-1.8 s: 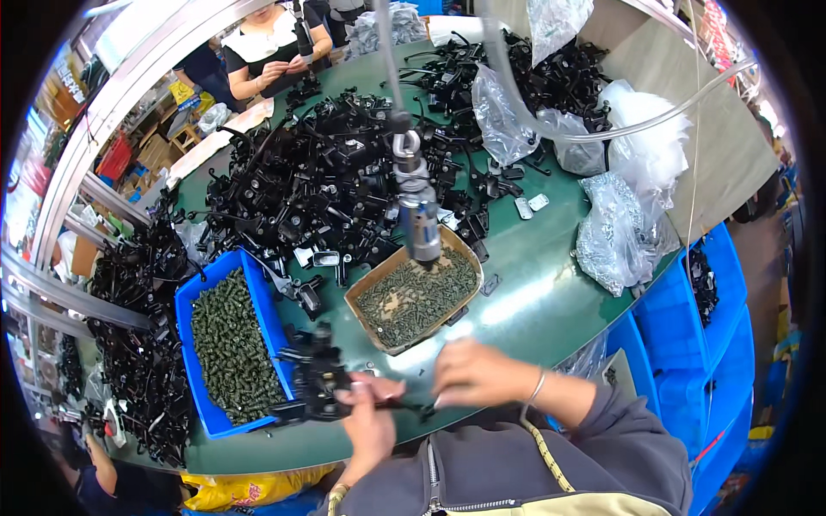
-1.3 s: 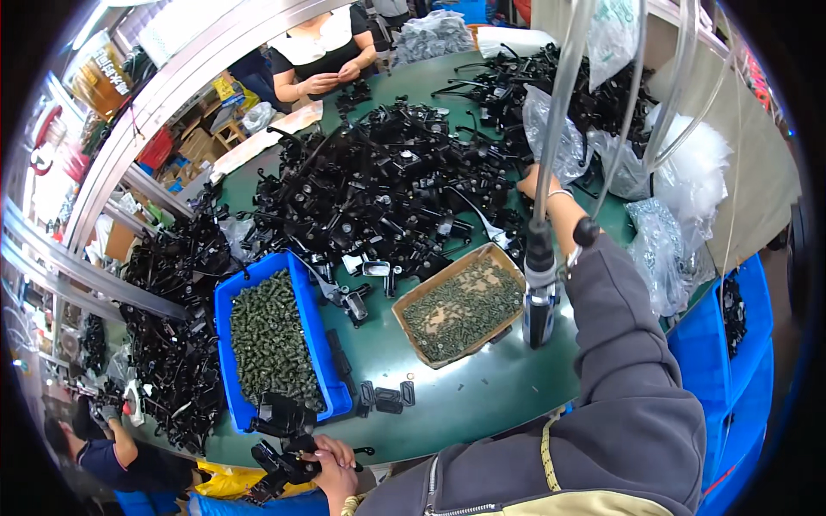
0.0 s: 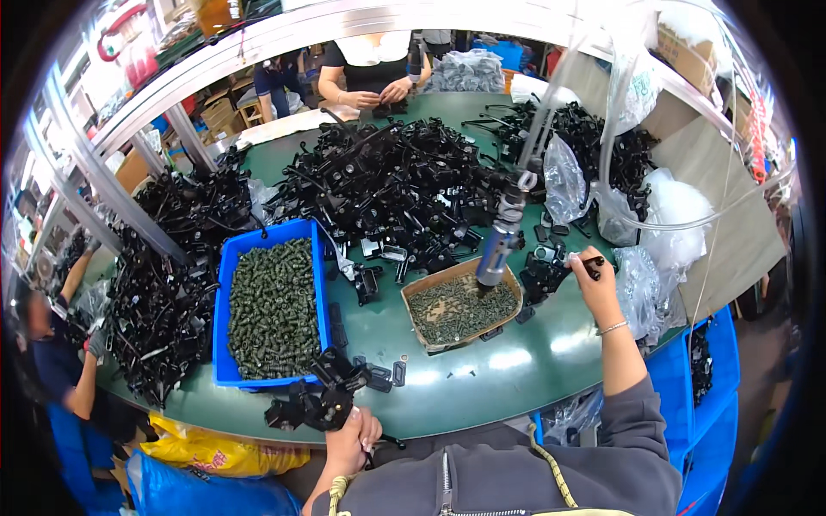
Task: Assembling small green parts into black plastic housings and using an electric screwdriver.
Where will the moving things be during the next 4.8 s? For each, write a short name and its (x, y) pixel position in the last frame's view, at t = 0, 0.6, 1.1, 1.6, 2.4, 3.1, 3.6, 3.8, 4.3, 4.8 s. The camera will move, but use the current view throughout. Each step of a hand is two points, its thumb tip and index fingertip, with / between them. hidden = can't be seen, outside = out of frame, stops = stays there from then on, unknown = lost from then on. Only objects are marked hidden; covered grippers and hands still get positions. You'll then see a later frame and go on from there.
bunch of black brake lever housings: (320, 393) (325, 401) (335, 403) (355, 383) (219, 458) (271, 468) (258, 453) (257, 452) (297, 445) (335, 449)
black brake lever housing: (547, 271) (593, 420) (372, 372) (386, 358) hidden hidden hidden hidden hidden hidden
green bolt: hidden hidden hidden hidden hidden hidden (299, 288) (309, 277) (343, 324) (338, 394)
left hand: (356, 406)/(357, 430) (350, 409)/(367, 397) (359, 412)/(385, 388) (369, 424)/(402, 385) (261, 455)/(253, 453) (283, 471)/(278, 450) (258, 414)/(276, 394) (272, 407)/(279, 386) (323, 443)/(311, 426) (348, 456)/(339, 433)
right hand: (569, 259)/(574, 268) (649, 373)/(643, 373) (393, 467)/(378, 467) (417, 459)/(401, 461) (385, 341)/(370, 335) (300, 285)/(300, 280) (297, 293)/(304, 284) (306, 283)/(306, 276) (344, 326)/(337, 311) (349, 392)/(335, 384)

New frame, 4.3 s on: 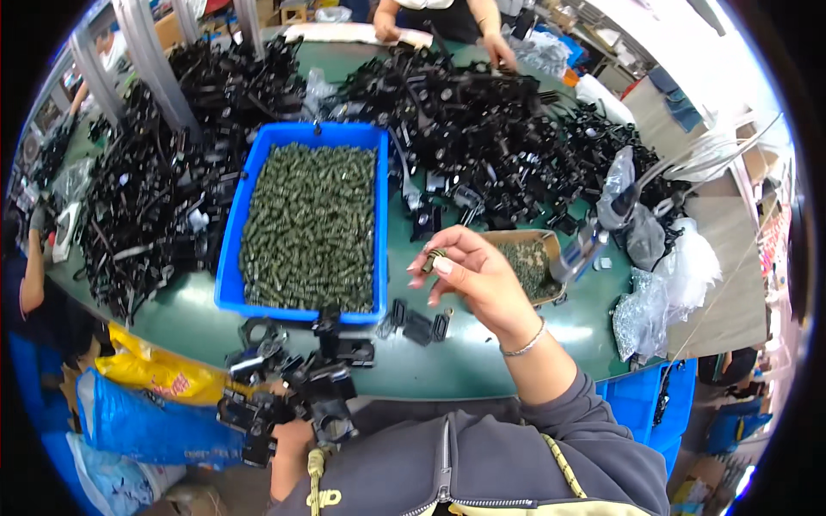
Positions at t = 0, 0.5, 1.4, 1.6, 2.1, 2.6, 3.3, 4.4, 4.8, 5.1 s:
bunch of black brake lever housings: (294, 387) (351, 401) (368, 416) (370, 416) (356, 410) (290, 392) (290, 385) (366, 379) stops
green bolt: (432, 262) (410, 345) (435, 355) (401, 349) (344, 336) (310, 326) (319, 316) (422, 307) (421, 311) (426, 318)
green bolt: hidden hidden hidden hidden hidden hidden (327, 213) (408, 368) stops
left hand: (327, 390)/(313, 366) (365, 412)/(358, 383) (375, 407)/(377, 395) (375, 410)/(379, 401) (361, 410)/(367, 390) (321, 414)/(314, 394) (327, 409)/(306, 382) (379, 396)/(365, 374) (378, 402)/(364, 372) (381, 402)/(371, 367)
right hand: (437, 265)/(425, 244) (422, 345)/(412, 333) (436, 371)/(438, 349) (431, 369)/(441, 349) (401, 354)/(420, 342) (317, 186)/(317, 174) (326, 207)/(320, 205) (418, 370)/(405, 359) (410, 376)/(411, 358) (413, 369)/(421, 352)

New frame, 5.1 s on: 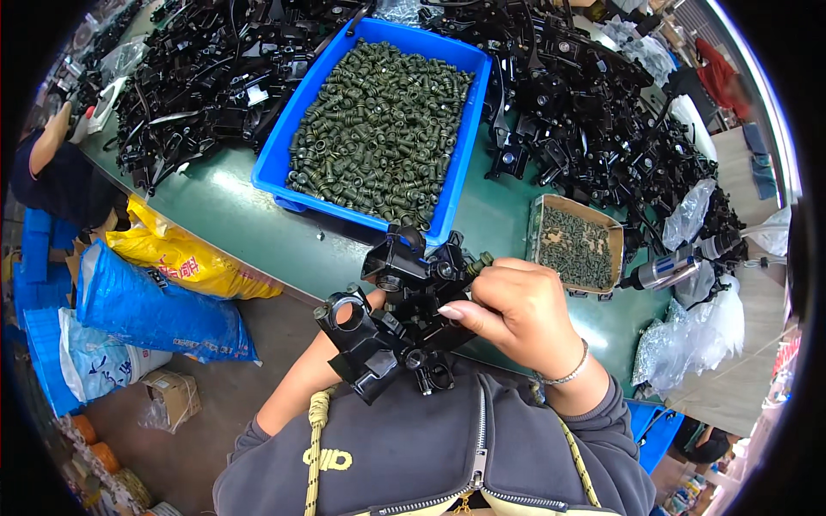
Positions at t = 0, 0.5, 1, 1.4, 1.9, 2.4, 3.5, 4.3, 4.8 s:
bunch of black brake lever housings: (398, 312) (393, 315) (371, 308) (361, 310) (373, 319) (393, 335) (372, 316) (395, 318) (440, 327)
green bolt: (459, 309) (452, 315) (420, 307) (411, 303) (431, 315) (463, 332) (422, 309) (451, 310) hidden
green bolt: hidden hidden hidden hidden (403, 256) (464, 303) (434, 270) (457, 277) (511, 291)
green bolt: hidden hidden hidden hidden hidden hidden hidden (512, 237) (488, 355)
left hand: (403, 339)/(404, 297) (397, 352)/(397, 298) (367, 350)/(364, 305) (357, 354)/(350, 304) (367, 348)/(369, 312) (404, 362)/(410, 317) (368, 350)/(374, 329) (397, 355)/(406, 318) (452, 371)/(464, 332)
right hand: (457, 314)/(473, 297) (448, 329)/(455, 309) (465, 95)/(468, 93) (456, 96)/(454, 81) (411, 267)/(400, 240) (467, 317)/(465, 298) (424, 124)/(432, 115) (522, 241)/(504, 193) (495, 373)/(505, 356)

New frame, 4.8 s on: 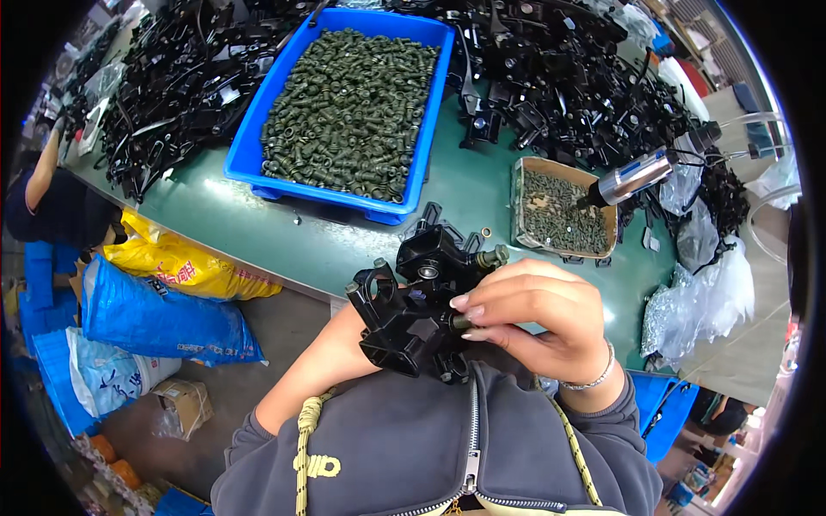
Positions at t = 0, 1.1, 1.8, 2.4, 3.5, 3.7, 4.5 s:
bunch of black brake lever housings: (419, 299) (468, 295) (468, 297) (467, 299) (465, 300) (468, 303) (479, 309)
green bolt: (492, 257) (529, 262) (530, 265) (531, 267) (531, 268) (535, 272) hidden
green bolt: (462, 321) (536, 306) (529, 305) (529, 308) (529, 307) (523, 314) (540, 306)
left hand: (436, 346)/(446, 303) (477, 336)/(481, 307) unknown
right hand: (473, 342)/(479, 320) (533, 322)/(541, 292) (535, 319)/(544, 298) (534, 322)/(542, 299) (517, 322)/(546, 304) (511, 315)/(547, 308) (535, 323)/(551, 298)

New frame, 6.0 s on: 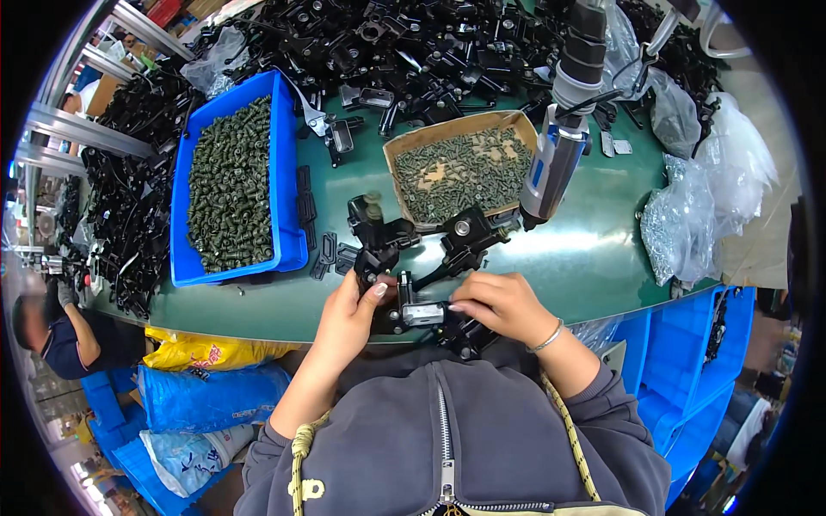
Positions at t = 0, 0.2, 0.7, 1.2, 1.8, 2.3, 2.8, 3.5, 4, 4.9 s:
bunch of black brake lever housings: (379, 239) (385, 238) (379, 229) (367, 229) (397, 232) (414, 242) (423, 244) (415, 241) stops
black brake lever housing: (467, 239) (467, 239) (470, 237) (484, 253) (489, 257) (489, 257) (489, 257) (488, 253) (495, 255) (495, 255)
black brake lever housing: (419, 312) (417, 316) (417, 316) (417, 316) (427, 301) (446, 307) stops
black brake lever housing: (467, 338) (467, 338) (467, 338) (467, 338) (473, 335) (477, 334) (491, 323) (515, 319) stops
left hand: (381, 285)/(384, 275) (374, 283)/(377, 273) (371, 281)/(371, 274) (354, 283)/(359, 282) (377, 280)/(366, 248) (387, 270)/(385, 242) (411, 275)/(395, 242) (406, 276)/(389, 241) (387, 276)/(378, 243) (353, 277)/(345, 234)
right hand: (455, 321)/(458, 297) (475, 296)/(481, 280) (476, 248)/(484, 220) (496, 283)/(505, 260) (438, 324)/(418, 304) (488, 349)/(475, 319) (481, 325)/(481, 299) (524, 276)/(531, 262) (543, 300)/(556, 278) (565, 325)/(564, 313)

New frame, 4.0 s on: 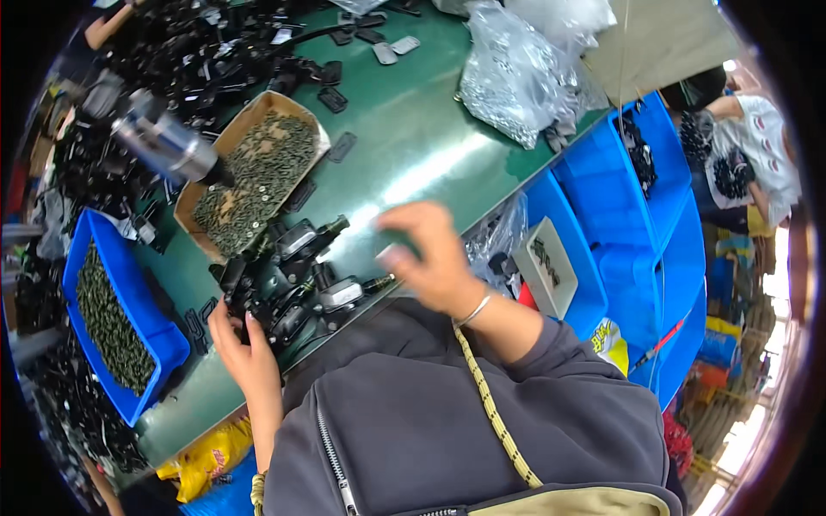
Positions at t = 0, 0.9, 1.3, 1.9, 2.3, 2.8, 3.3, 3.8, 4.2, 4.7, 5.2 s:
handful of black rubber gaskets: hidden hidden hidden hidden hidden hidden (515, 222) (557, 222) (298, 291) (169, 282) (167, 276)
few flat black gaskets: (203, 322) (203, 322) (210, 305) (179, 291) (182, 290) (182, 290) (182, 290) (182, 290) (182, 290) hidden hidden
left hand: (252, 316)/(226, 294) (234, 333)/(203, 303) (230, 312)/(199, 284) (244, 318)/(230, 294) (214, 312)/(198, 296) (228, 334)/(213, 318) (202, 350)/(188, 330) unknown
right hand: (388, 252)/(387, 221) (487, 235)/(480, 226) (480, 236)/(473, 226) (465, 234)/(461, 224) (458, 226)/(457, 216) (485, 214)/(484, 211) (526, 208)/(512, 211) (571, 208)/(545, 206) (278, 307)/(260, 318) (147, 289)/(153, 266) (379, 113)/(363, 101)

